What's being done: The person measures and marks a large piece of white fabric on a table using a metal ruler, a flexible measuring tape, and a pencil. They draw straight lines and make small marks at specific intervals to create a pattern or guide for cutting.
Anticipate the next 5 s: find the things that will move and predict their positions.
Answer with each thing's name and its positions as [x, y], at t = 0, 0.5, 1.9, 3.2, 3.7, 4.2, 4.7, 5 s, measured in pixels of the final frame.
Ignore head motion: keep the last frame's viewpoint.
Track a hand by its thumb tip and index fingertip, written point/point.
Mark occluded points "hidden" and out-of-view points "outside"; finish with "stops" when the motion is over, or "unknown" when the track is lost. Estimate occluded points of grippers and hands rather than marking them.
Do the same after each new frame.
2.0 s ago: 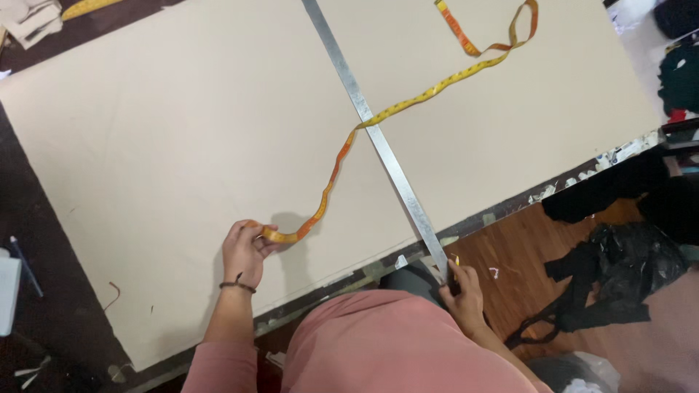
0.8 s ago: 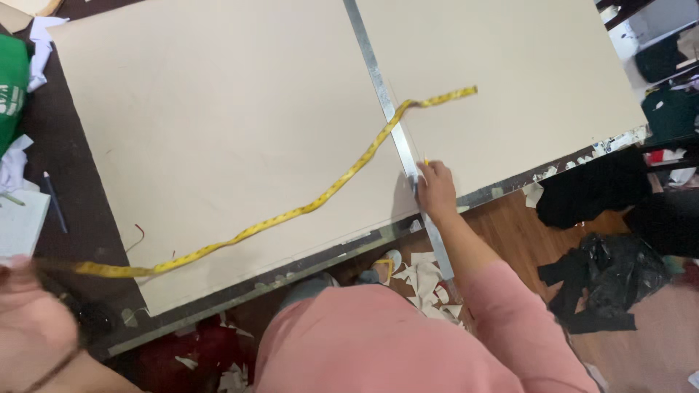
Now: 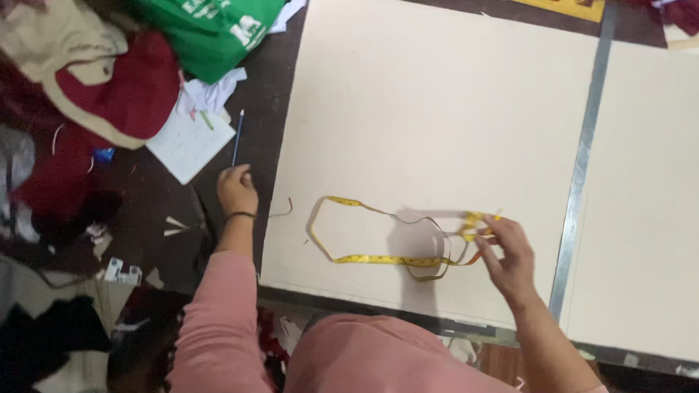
yellow and orange measuring tape: [382, 260] [391, 202] stops
long metal ruler: [582, 153] [582, 153] [604, 196] [605, 175] [605, 170] [580, 166] [584, 164] [579, 143]
dark blue pencil: [237, 140] [307, 145] [541, 355] [541, 359] [618, 280] [611, 212] [613, 153] [620, 90]
short yellow marking pencil: [494, 217] [467, 270] hidden hidden hidden hidden hidden hidden
left hand: [248, 175]/[247, 167] [307, 183]/[301, 176] [600, 207]/[602, 166] [598, 208]/[600, 167] [587, 206]/[590, 166] [582, 204]/[586, 164] [582, 195]/[586, 164] [570, 187]/[576, 164]
right hand: [482, 236]/[484, 218] [463, 272]/[458, 269] [532, 373]/[550, 366] [536, 375]/[551, 368] [612, 303]/[612, 292] [608, 233]/[609, 225] [612, 174]/[613, 164] [621, 116]/[616, 106]

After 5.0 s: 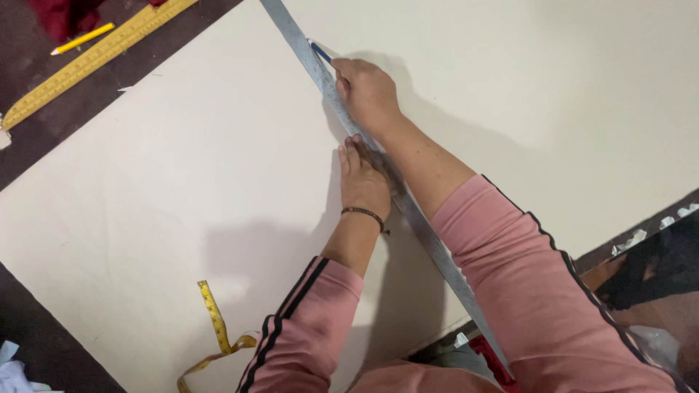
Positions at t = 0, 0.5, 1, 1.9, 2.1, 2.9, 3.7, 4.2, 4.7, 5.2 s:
yellow and orange measuring tape: [227, 350] [227, 350] [227, 350] [295, 365] [280, 368] outside [375, 307] [376, 292] stops
long metal ruler: [349, 126] [358, 127] [368, 141] [466, 112] [477, 104] [497, 140] stops
dark blue pencil: [323, 55] outside [523, 307] [597, 223] [536, 213] [530, 219] stops
short yellow marking pencil: hidden hidden hidden hidden hidden [477, 338] [435, 255] [421, 234] hidden hidden
left hand: [375, 182]/[365, 149] [395, 188]/[368, 149] [390, 190]/[363, 145] [248, 352]/[246, 350] [222, 332]/[211, 327] [312, 377]/[309, 373] [368, 178]/[363, 154] [397, 181]/[381, 159] [403, 189]/[382, 160] [397, 184]/[383, 162]
right hand: [348, 82]/[335, 75] [313, 13]/outside [487, 337]/[498, 318] [570, 256]/[575, 251] [551, 243]/[545, 238] [461, 334]/[455, 331] [416, 251]/[419, 226] [413, 232]/[411, 204] [417, 238]/[411, 215] [421, 244]/[418, 222]

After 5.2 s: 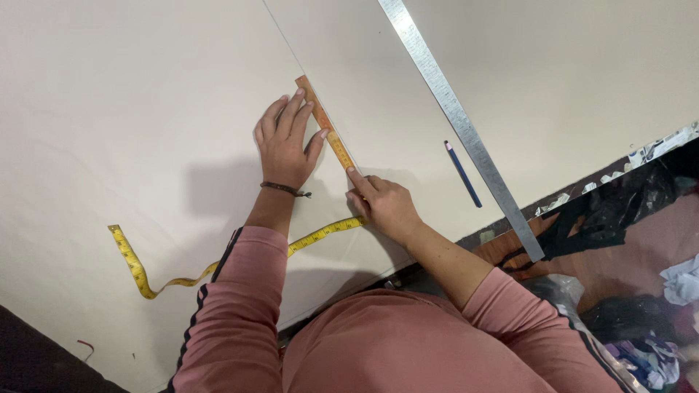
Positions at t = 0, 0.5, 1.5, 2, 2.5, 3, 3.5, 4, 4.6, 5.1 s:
yellow and orange measuring tape: [304, 242] [305, 242] [304, 242] [304, 241] [308, 239] [303, 237] [302, 238] [285, 240] stops
short yellow marking pencil: hidden hidden hidden hidden [322, 72] [310, 75] [307, 77] [350, 76] stops
left hand: [327, 129]/[311, 102] [330, 132]/[313, 103] [329, 130]/[313, 102] [329, 131]/[312, 101] [329, 130]/[311, 100] [327, 128]/[309, 98] [327, 129]/[308, 95] [302, 94]/[283, 59] [304, 89]/[279, 51] [306, 91]/[280, 52]
right hand: [351, 195]/[350, 172] [356, 200]/[353, 174] [357, 200]/[353, 174] [362, 186]/[356, 165] [335, 74]/[309, 66] [318, 72]/[311, 76] [323, 70]/[320, 82] [366, 81]/[352, 74] stops

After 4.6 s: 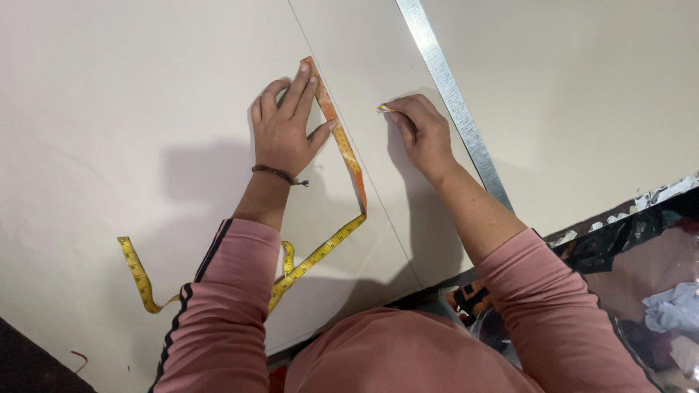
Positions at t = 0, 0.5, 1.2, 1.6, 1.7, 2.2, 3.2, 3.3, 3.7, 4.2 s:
yellow and orange measuring tape: [304, 266] [304, 266] [303, 266] [301, 267] [301, 267] [301, 264] [234, 363] outside outside outside
short yellow marking pencil: [386, 109] [384, 110] [383, 110] [355, 82] [333, 66] [311, 53] [372, 271] [339, 295] outside outside
left hand: [336, 118]/[314, 79] [338, 120]/[316, 80] [339, 121]/[314, 79] [339, 119]/[313, 78] [338, 120]/[314, 77] [337, 119]/[312, 77] [324, 333]/[296, 299] [319, 381]/[290, 349] outside outside
right hand: [397, 114]/[386, 108] [396, 114]/[385, 108] [399, 116]/[384, 109] [367, 85]/[356, 79] [346, 65]/[334, 61] [316, 51]/[309, 50] [382, 283]/[369, 279] [355, 307]/[341, 304] outside outside

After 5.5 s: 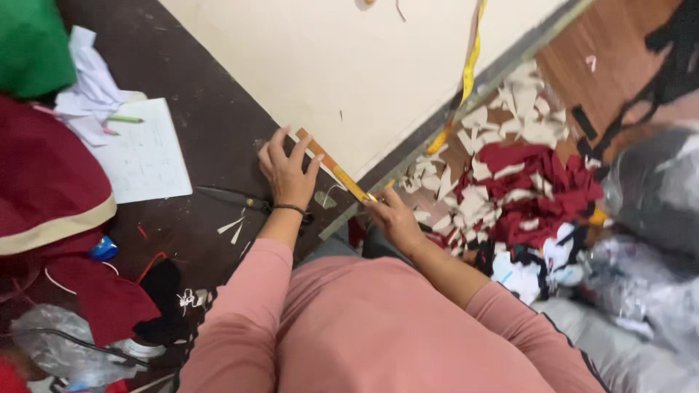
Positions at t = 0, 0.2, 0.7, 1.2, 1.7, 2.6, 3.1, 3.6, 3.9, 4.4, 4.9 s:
yellow and orange measuring tape: [439, 142] [436, 143] [440, 144] [441, 142] [440, 141] [439, 141] [440, 140] [441, 141] [441, 140] [456, 120] [480, 100]
short yellow marking pencil: [371, 198] [375, 197] [384, 203] [386, 206] [390, 206] [392, 208] [393, 208] [391, 208] [391, 208] hidden hidden
left hand: [320, 153]/[309, 136] [324, 155]/[311, 138] [308, 170]/[319, 155] [310, 177]/[325, 161] [312, 179]/[330, 164] [315, 182]/[332, 167] [315, 183]/[332, 169] stops
right hand: [371, 208]/[365, 202] [372, 208]/[367, 201] [382, 214]/[376, 209] [383, 216]/[378, 211] [387, 217]/[382, 212] [389, 217]/[384, 213] [389, 218]/[385, 214] [389, 218]/[384, 213] [388, 218]/[383, 213] [357, 167]/[348, 160] [316, 153]/[324, 155]

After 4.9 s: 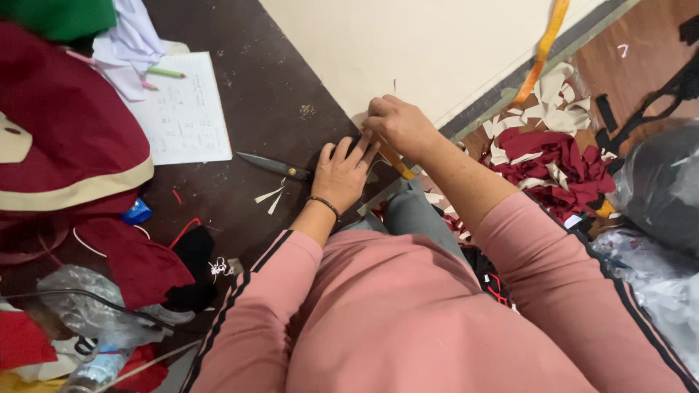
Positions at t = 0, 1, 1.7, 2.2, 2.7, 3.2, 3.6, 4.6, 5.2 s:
yellow and orange measuring tape: [529, 84] [537, 68] outside stops
short yellow marking pencil: hidden [431, 121] [426, 109] outside [573, 17] [365, 236] [316, 279] [329, 195] [341, 244]
black tailor scissors: [292, 171] [292, 171] [292, 171] [292, 171] [292, 171] [292, 171] [307, 176] [383, 199] [297, 199]
left hand: [363, 165]/[379, 143] [351, 118]/[354, 96] [435, 125]/[424, 112] [599, 0]/outside [585, 29]/[555, 12] [375, 236]/[359, 233] [323, 282]/[311, 275] [335, 197]/[319, 188] [350, 245]/[337, 245]
right hand: [367, 128]/[375, 131] [428, 128]/[433, 115] [427, 116]/[426, 105] outside [587, 18]/[581, 19] [342, 198]/[341, 191] [336, 203]/[337, 176] [415, 221]/[417, 190] [335, 218]/[334, 211]

